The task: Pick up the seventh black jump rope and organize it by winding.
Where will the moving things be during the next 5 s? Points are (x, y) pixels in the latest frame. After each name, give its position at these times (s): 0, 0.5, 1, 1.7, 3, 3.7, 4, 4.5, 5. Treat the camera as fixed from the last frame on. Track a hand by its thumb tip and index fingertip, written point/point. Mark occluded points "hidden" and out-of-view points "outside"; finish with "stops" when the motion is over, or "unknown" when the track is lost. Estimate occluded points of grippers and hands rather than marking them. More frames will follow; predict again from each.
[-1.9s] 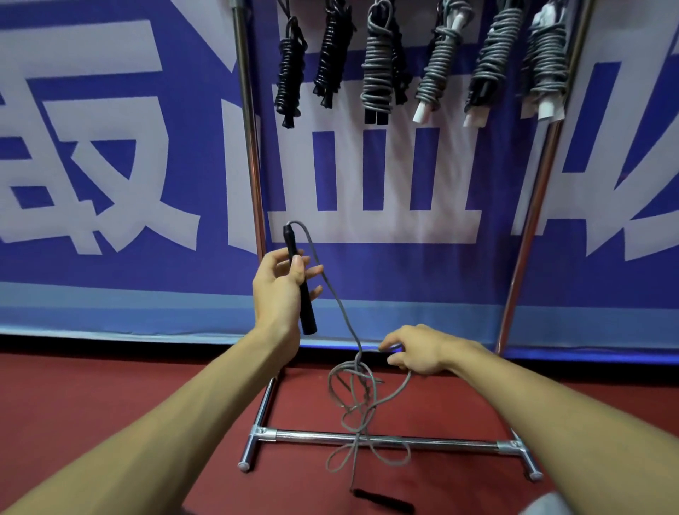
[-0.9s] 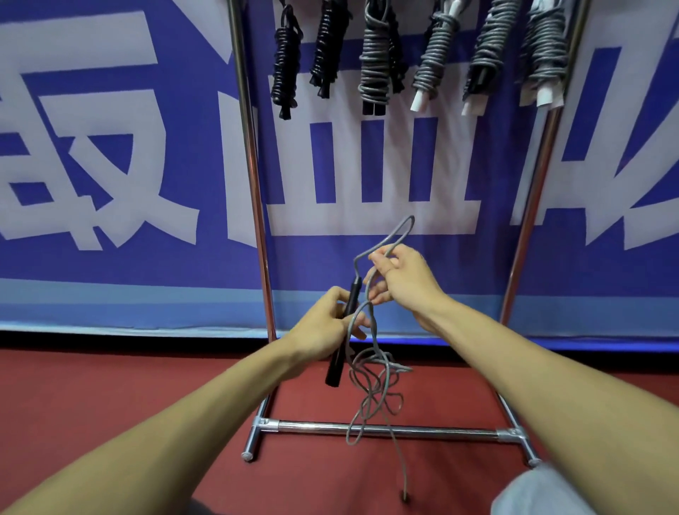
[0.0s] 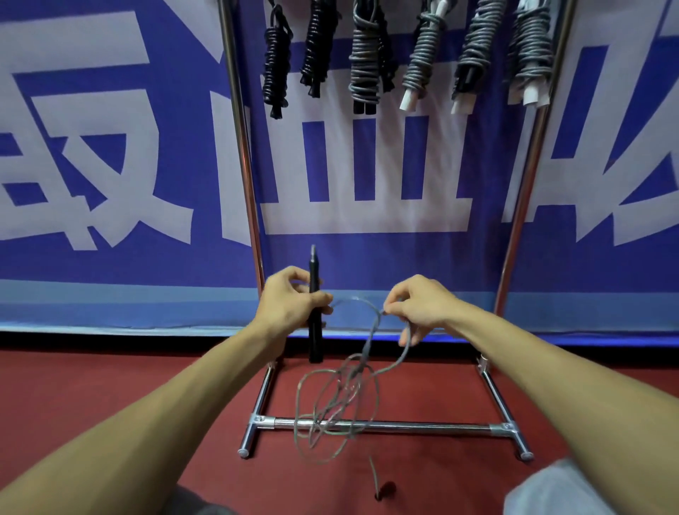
gray jump rope with black handles: (348, 382) (381, 392) (379, 391) (327, 398) (368, 369) (346, 328) (321, 363) (370, 365) (354, 356)
left hand: (328, 300)/(316, 287) (351, 305)/(339, 308) (377, 315)/(377, 337) (286, 211)/(301, 228) (381, 314)/(371, 328) (249, 243)/(259, 249) (298, 253)/(305, 262) (215, 246)/(233, 243) (346, 308)/(346, 317)
right hand: (390, 309)/(385, 315) (377, 295)/(378, 310) (409, 295)/(407, 305) (339, 370)/(334, 366) (367, 277)/(381, 290) (416, 363)/(433, 354) (375, 347)/(354, 321) (370, 340)/(381, 358) (350, 318)/(367, 333)

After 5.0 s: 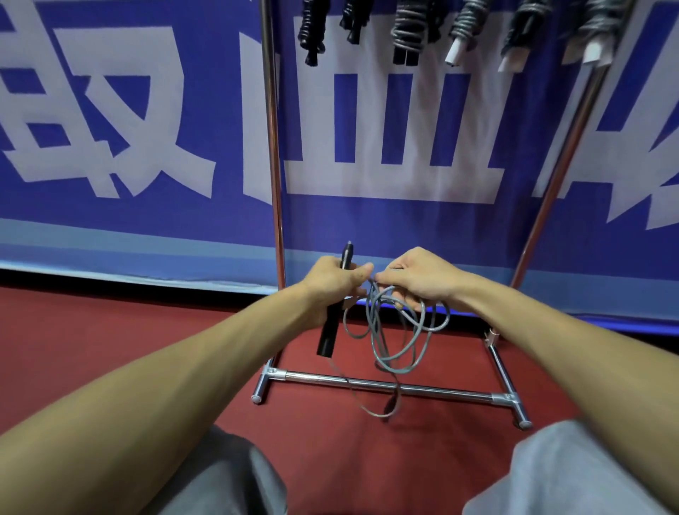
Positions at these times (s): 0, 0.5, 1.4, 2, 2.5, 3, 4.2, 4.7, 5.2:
gray jump rope with black handles: (378, 313) (406, 312) (389, 324) (388, 325) (390, 302) (407, 307) (419, 289) (410, 267) (424, 268)
left hand: (373, 267)/(371, 277) (361, 233)/(360, 239) (313, 206)/(330, 221) (275, 222)/(283, 220) (333, 230)/(330, 242) (371, 253)/(378, 258) (386, 235)/(384, 250) (312, 193)/(324, 210) (340, 300)/(352, 290)
right hand: (376, 277)/(394, 292) (419, 293)/(420, 310) (384, 306)/(387, 305) (392, 310)/(371, 312) (385, 277)/(388, 283) (404, 278)/(409, 283) (433, 267)/(447, 277) (470, 274)/(463, 286) (467, 229)/(453, 239)

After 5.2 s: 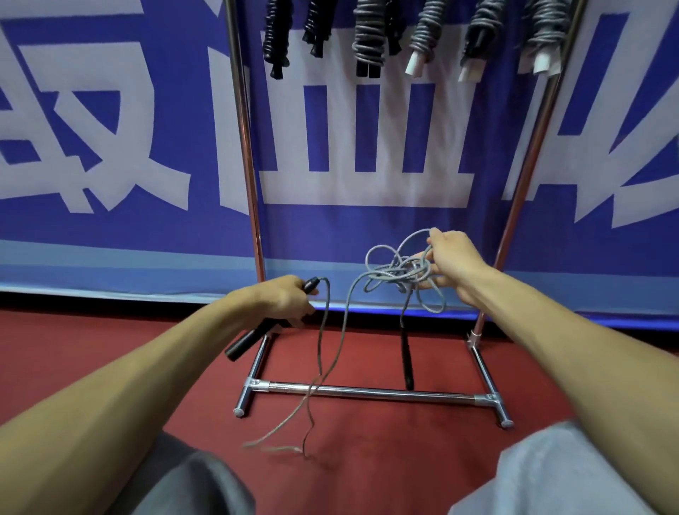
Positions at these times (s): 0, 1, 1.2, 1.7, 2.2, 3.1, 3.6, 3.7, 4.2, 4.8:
gray jump rope with black handles: (393, 274) (355, 291) (328, 280) (328, 275) (296, 262) (316, 257) (325, 265) (329, 268) (332, 283) (342, 314)
left hand: (310, 309)/(322, 299) (322, 259)/(322, 269) (307, 255)/(312, 273) (310, 220)/(318, 227) (251, 223)/(268, 228) (285, 219)/(300, 233) (318, 248)/(315, 254) (323, 251)/(320, 257) (331, 264)/(331, 260) (337, 304)/(324, 306)
right hand: (433, 234)/(419, 245) (416, 287)/(413, 268) (394, 292)/(389, 287) (334, 291)/(332, 291) (364, 259)/(358, 285) (364, 275)/(357, 269) (362, 272)/(370, 286) (364, 252)/(366, 262) (350, 261)/(332, 267) (348, 286)/(353, 284)

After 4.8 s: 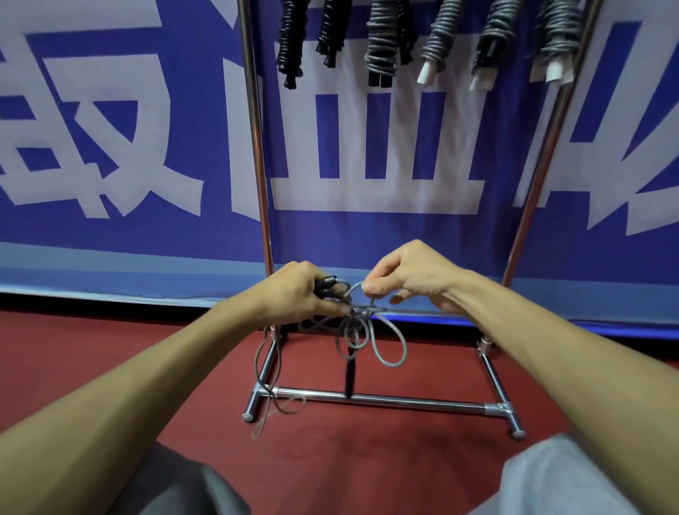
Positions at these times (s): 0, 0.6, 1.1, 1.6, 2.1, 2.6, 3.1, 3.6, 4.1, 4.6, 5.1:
gray jump rope with black handles: (354, 321) (361, 332) (335, 291) (326, 296) (330, 292) (345, 355) (309, 336) (348, 320) (335, 310) (369, 315) (369, 303)
left hand: (350, 310)/(337, 313) (377, 317)/(361, 323) (344, 251)/(341, 263) (349, 253)/(348, 259) (344, 246)/(345, 241) (371, 332)/(336, 336) (303, 325)/(310, 321) (346, 304)/(341, 300) (288, 278)/(286, 288) (314, 305)/(320, 306) (367, 292)/(377, 302)
right hand: (361, 292)/(365, 291) (348, 242)/(356, 247) (360, 288)/(352, 291) (336, 288)/(329, 279) (336, 262)/(331, 266) (423, 207)/(417, 211) (423, 273)/(417, 282) (351, 275)/(353, 304) (378, 303)/(388, 314) (396, 282)/(392, 301) (400, 268)/(389, 280)

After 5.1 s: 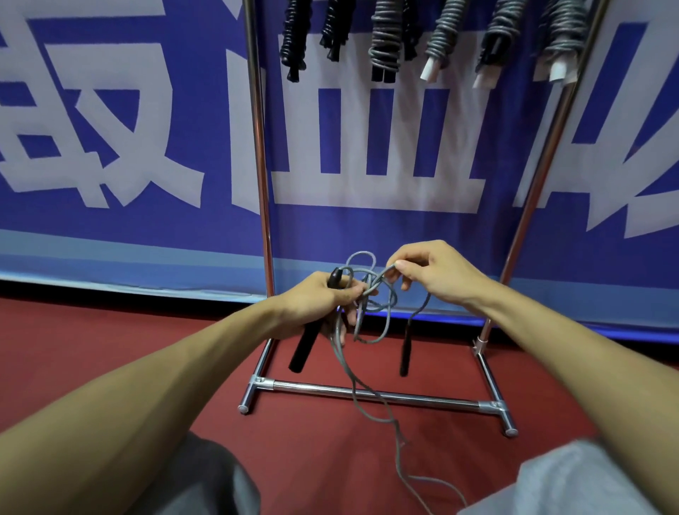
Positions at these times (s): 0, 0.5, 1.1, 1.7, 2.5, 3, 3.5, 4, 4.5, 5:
gray jump rope with black handles: (366, 297) (364, 307) (369, 290) (344, 296) (371, 330) (337, 325) (333, 306) (343, 278) (353, 273) (347, 268)
left hand: (364, 287)/(374, 297) (364, 300)/(361, 309) (363, 274)/(364, 284) (346, 231)/(337, 259) (391, 322)/(371, 312) (332, 322)/(334, 307) (314, 302)/(315, 295) (326, 269)/(324, 269) (335, 246)/(339, 250) (330, 236)/(332, 240)
right hand: (398, 264)/(386, 275) (378, 278)/(366, 276) (393, 284)/(393, 280) (361, 285)/(371, 283) (428, 219)/(415, 226) (400, 271)/(416, 281) (445, 283)/(432, 288) (442, 298)/(432, 308) (406, 251)/(402, 290) (363, 297)/(362, 292)

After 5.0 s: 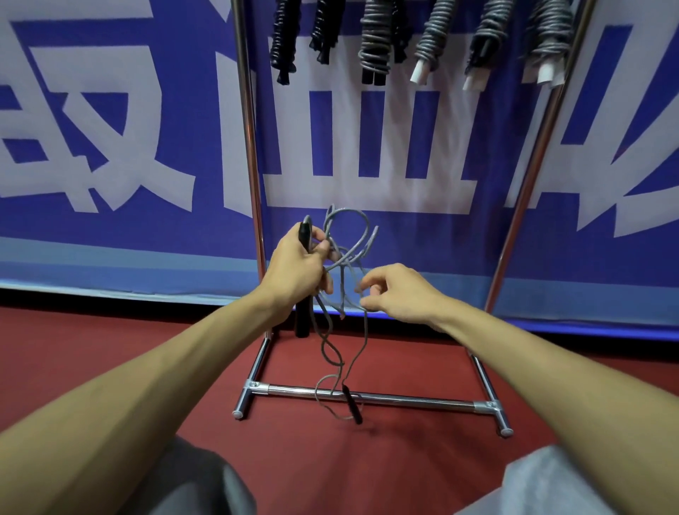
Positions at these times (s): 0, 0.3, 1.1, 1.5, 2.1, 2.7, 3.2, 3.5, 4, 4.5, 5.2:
gray jump rope with black handles: (339, 271) (334, 277) (379, 280) (384, 302) (402, 291) (360, 333) (399, 345) (383, 356) (343, 316) (350, 342) (357, 355)
left hand: (321, 239)/(323, 243) (303, 251)/(314, 264) (301, 307)/(278, 315) (327, 292)/(326, 310) (419, 308)/(399, 316) (384, 289)/(377, 298) (377, 337)/(376, 342) (327, 315)/(317, 317) (324, 234)/(327, 252) (297, 292)/(293, 312) (374, 330)/(369, 326)
right hand: (356, 301)/(355, 295) (363, 274)/(363, 286) (455, 221)/(443, 229) (409, 220)/(398, 234) (412, 203)/(415, 195) (376, 267)/(381, 273) (448, 199)/(428, 205) (445, 208)/(434, 225) (431, 283)/(432, 285) (409, 257)/(405, 260) (421, 212)/(423, 218)

